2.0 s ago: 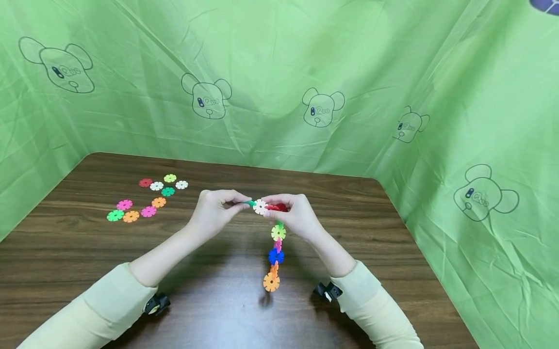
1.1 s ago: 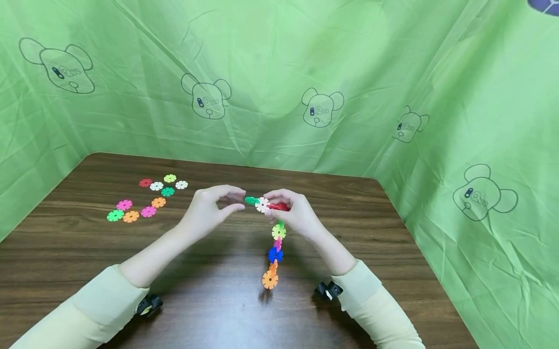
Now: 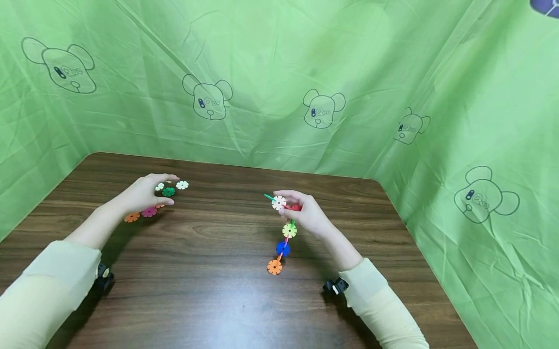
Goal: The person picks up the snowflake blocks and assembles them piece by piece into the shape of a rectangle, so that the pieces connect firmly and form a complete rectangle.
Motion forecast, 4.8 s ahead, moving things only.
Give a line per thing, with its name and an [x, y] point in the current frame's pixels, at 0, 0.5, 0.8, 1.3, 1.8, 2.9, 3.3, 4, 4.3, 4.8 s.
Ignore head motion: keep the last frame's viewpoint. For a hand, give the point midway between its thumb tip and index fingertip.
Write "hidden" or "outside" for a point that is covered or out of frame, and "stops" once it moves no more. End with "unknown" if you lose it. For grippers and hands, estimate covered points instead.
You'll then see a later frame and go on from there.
dark green snowflake block: [169, 192] [169, 192] [170, 194] [169, 191] [185, 183] [231, 185] [244, 192] [251, 197] [252, 197] [255, 202]
left hand: [172, 191] [167, 192] [167, 192] [168, 191] [184, 183] [228, 183] [241, 190] [247, 197] [249, 199] [251, 202]
right hand: [275, 203] [277, 205] [275, 203] [278, 202] [274, 201] [266, 206] stops

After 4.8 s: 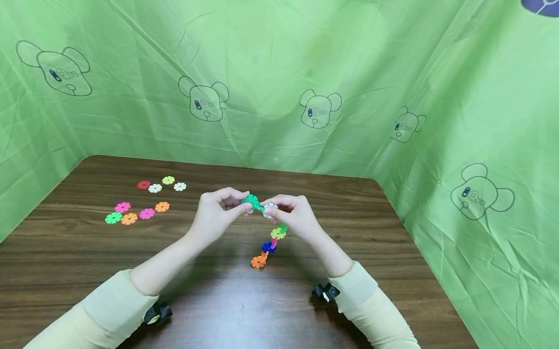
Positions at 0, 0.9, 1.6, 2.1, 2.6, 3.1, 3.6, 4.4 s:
multicolored snowflake block assembly: [278, 233] [274, 231] [270, 229] [269, 232] [263, 232] [261, 232] [259, 233] [253, 233]
dark green snowflake block: [251, 202] [262, 191] [280, 191] [282, 198] [285, 197] [284, 199] [282, 199] [278, 200]
orange snowflake block: [162, 207] [162, 207] [162, 207] [162, 207] [163, 206] [163, 204] [179, 195] [226, 193]
left hand: [249, 202] [228, 191] [179, 187] [159, 200] [160, 206] [161, 204] [176, 194] [223, 188]
right hand: [261, 209] [270, 203] [278, 201] [278, 208] [278, 207] [280, 203] [278, 204] [274, 206]

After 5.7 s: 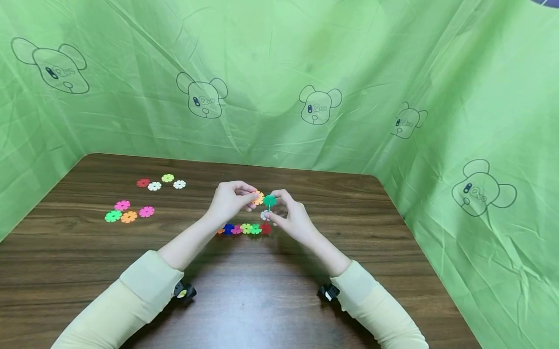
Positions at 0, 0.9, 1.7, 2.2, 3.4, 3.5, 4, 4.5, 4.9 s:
multicolored snowflake block assembly: [248, 229] [250, 218] [248, 221] [250, 221] [256, 227] stops
dark green snowflake block: [270, 201] [269, 205] [267, 206] [274, 203] [283, 199] stops
orange snowflake block: [258, 198] [260, 204] [259, 206] [263, 204] [273, 201] stops
pink snowflake block: [147, 211] [147, 211] [147, 211] [147, 211] [147, 211] [147, 211] [148, 209] [148, 204] [167, 193]
left hand: [255, 195] [256, 200] [256, 203] [250, 203] [158, 205] [154, 206] [147, 209] [148, 207] [167, 197]
right hand: [265, 208] [268, 208] [266, 209] [271, 205] [276, 200] [276, 200] [273, 201] [270, 204] [270, 204]

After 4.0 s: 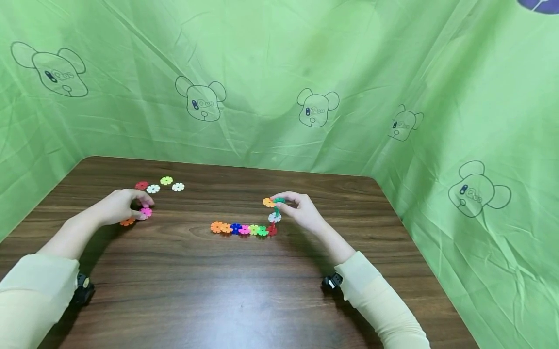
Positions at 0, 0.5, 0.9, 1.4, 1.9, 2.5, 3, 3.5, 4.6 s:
pink snowflake block: [147, 211] [147, 206] [165, 195] [199, 193] [230, 197] [249, 201] [255, 203] stops
left hand: [146, 212] [147, 210] [165, 200] [199, 195] [231, 197] [247, 202] [255, 203] [256, 205] [238, 199]

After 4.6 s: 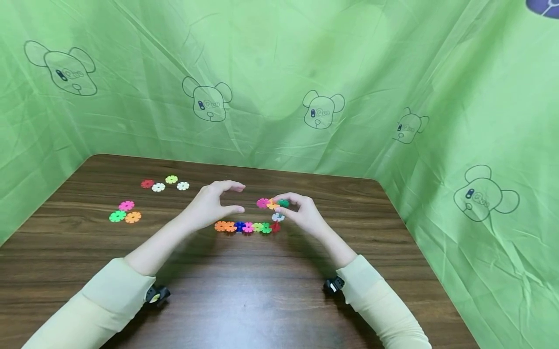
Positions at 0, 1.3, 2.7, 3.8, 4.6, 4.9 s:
orange snowflake block: [133, 217] [133, 217] [132, 216] [177, 184] [225, 192] [235, 196]
left hand: [242, 199] [147, 210] [128, 217] [174, 182] [221, 190] [232, 194]

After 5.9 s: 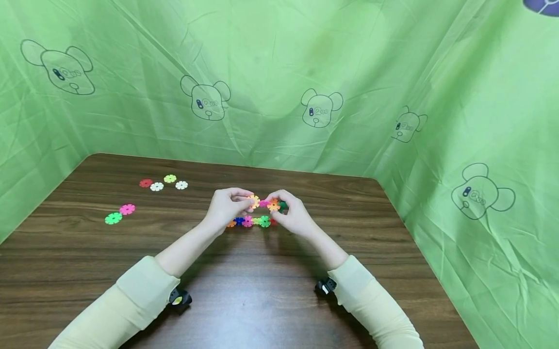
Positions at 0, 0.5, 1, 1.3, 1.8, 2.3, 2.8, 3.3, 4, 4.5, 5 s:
light green snowflake block: [113, 218] [113, 218] [113, 218] [113, 218] [113, 218] [113, 218] [113, 218] [115, 218] [121, 212] [134, 204] [150, 192]
left hand: [251, 199] [253, 201] [252, 204] [250, 202] [225, 198] [180, 201] [134, 204] [115, 214] [119, 214] [132, 203] [149, 190]

